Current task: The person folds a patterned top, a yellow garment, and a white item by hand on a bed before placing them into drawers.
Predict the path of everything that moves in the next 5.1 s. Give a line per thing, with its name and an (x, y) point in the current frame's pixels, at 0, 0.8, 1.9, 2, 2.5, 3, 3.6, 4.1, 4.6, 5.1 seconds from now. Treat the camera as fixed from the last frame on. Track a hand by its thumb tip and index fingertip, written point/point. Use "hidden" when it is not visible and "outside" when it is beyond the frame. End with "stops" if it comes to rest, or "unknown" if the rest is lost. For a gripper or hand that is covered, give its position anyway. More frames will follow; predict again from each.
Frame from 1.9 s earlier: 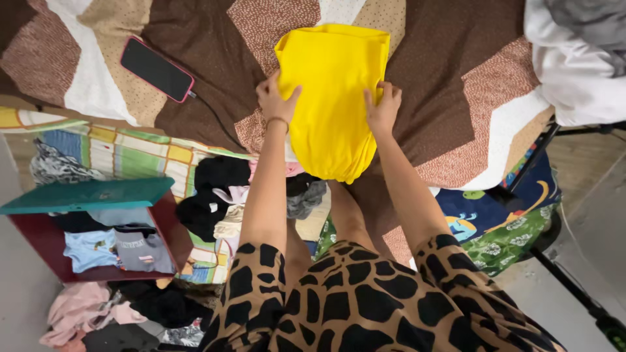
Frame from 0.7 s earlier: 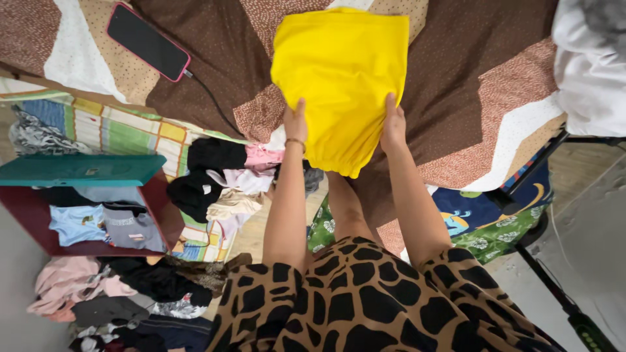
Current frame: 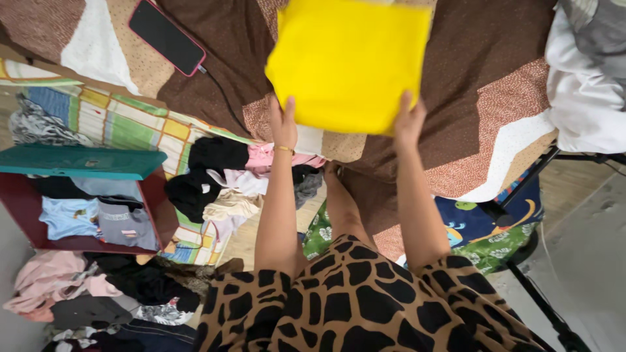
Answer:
yellow garment: (348, 65) (278, 162) outside outside (83, 315) (66, 276) (60, 225) (54, 224) (63, 219) (64, 222)
left hand: (290, 100)/(288, 91) (247, 199)/(249, 181) outside/(83, 345) outside (58, 337)/(66, 321) (37, 291)/(44, 281) (35, 240)/(26, 236) (62, 237)/(37, 220) (70, 235)/(37, 219) (55, 277)/(40, 266)
right hand: (406, 91)/(400, 89) (309, 169)/(306, 150) outside outside (79, 329)/(83, 310) (71, 288)/(78, 276) (75, 236)/(79, 223) (71, 238)/(57, 225) (82, 244)/(57, 232) (97, 254)/(96, 250)

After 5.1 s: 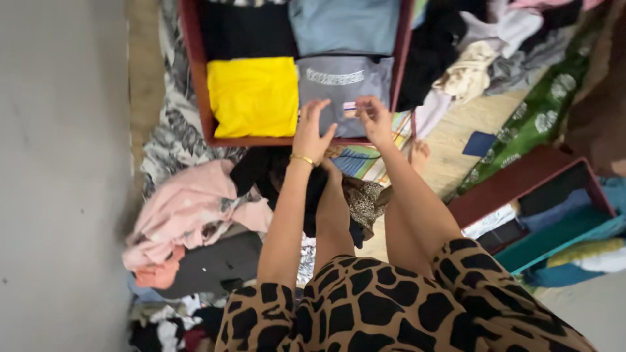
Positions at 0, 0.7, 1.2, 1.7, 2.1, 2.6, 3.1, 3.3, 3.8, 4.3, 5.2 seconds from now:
cream-white garment: (467, 71) (467, 71) (480, 67) (615, 67) outside outside outside outside outside outside outside
left hand: (334, 126)/(325, 100) (408, 119)/(406, 101) (452, 119)/(449, 103) (593, 111)/outside outside outside/(618, 158) outside outside outside outside outside
right hand: (359, 108)/(358, 102) (431, 75)/(432, 70) (469, 71)/(463, 67) outside outside outside outside outside outside outside outside

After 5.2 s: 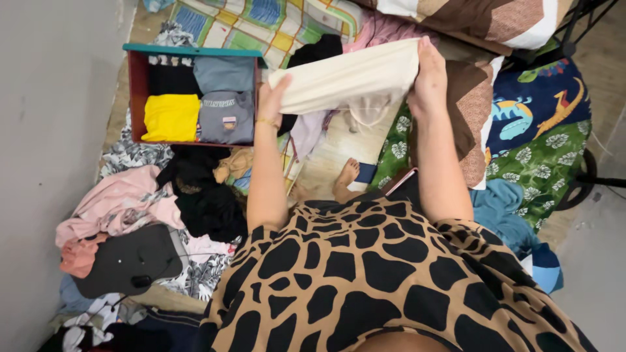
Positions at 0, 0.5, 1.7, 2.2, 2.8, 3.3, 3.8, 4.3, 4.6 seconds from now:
cream-white garment: (350, 81) (397, 38) (330, 68) (387, 71) (355, 67) (356, 63) (362, 77) (382, 68) (360, 58)
left hand: (290, 78)/(293, 73) (381, 102)/(335, 96) (300, 56)/(322, 37) (330, 96)/(344, 92) (349, 71)/(369, 43) (372, 78)/(370, 39) (333, 114)/(332, 82) (309, 75)/(312, 68) (308, 45)/(304, 19)
right hand: (421, 43)/(404, 49) (407, 56)/outside (354, 87)/(351, 69) outside (366, 82)/(349, 79) (349, 90)/(349, 74) (418, 65)/(409, 58) (451, 42)/(451, 36) (444, 57)/(440, 56)

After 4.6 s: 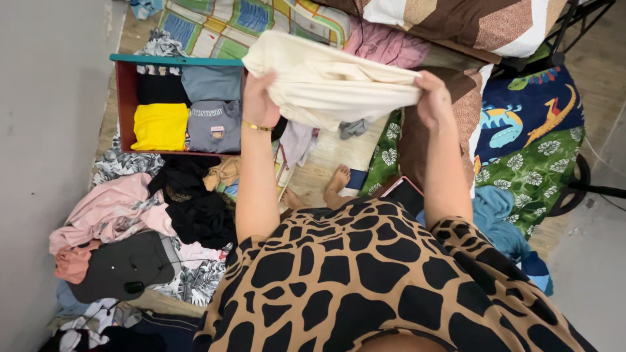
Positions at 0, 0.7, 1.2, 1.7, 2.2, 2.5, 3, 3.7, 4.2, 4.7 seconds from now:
cream-white garment: (331, 83) (346, 86) (321, 73) (338, 69) (368, 51) (389, 13) outside outside outside outside
left hand: (274, 74)/(270, 47) (275, 86)/(283, 64) (308, 85)/(317, 51) (277, 54)/(267, 34) (302, 1)/outside outside outside outside outside outside
right hand: (418, 80)/(413, 78) (459, 55)/(452, 53) (379, 64)/(337, 60) (407, 68)/(404, 56) (435, 66)/(435, 54) outside outside outside outside outside

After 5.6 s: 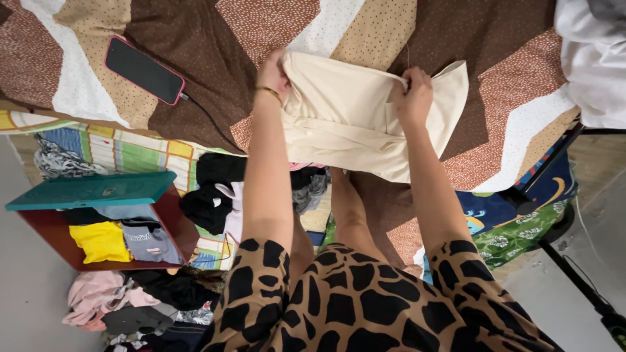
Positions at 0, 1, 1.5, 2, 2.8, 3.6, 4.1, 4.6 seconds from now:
cream-white garment: (360, 115) (354, 108) (349, 103) (356, 102) (309, 199) outside (181, 314) (192, 195)
left hand: (281, 51)/(289, 52) (279, 118)/(280, 110) (280, 40)/(272, 31) (287, 102)/(263, 95) (243, 214)/(235, 198) outside outside outside
right hand: (398, 84)/(405, 79) (392, 130)/(393, 124) (414, 76)/(415, 78) (302, 70)/(304, 30) (359, 207)/(355, 191) outside (355, 296)/(335, 268) (520, 111)/(535, 79)

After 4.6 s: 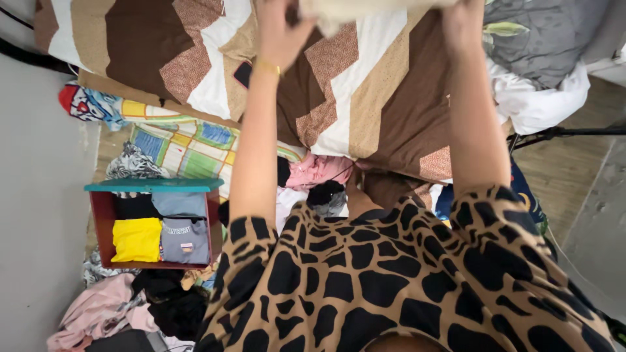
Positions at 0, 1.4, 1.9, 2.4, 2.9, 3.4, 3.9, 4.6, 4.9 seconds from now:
cream-white garment: (367, 10) (353, 91) (347, 88) (349, 69) (353, 100) (352, 105) (324, 126) (221, 256) (199, 297)
left hand: (312, 20)/(303, 4) (322, 79)/(319, 77) (333, 93)/(329, 97) (325, 88)/(323, 89) (321, 113)/(318, 106) (338, 119)/(318, 122) (307, 142)/(307, 138) (214, 280)/(216, 270) (184, 330)/(191, 311)
right hand: (447, 11)/(449, 4) (377, 62)/(378, 58) (356, 77)/(365, 69) (380, 61)/(382, 67) (380, 93)/(379, 92) (365, 105)/(383, 93) (337, 119)/(336, 115) (227, 251)/(226, 239) (202, 288)/(200, 275)

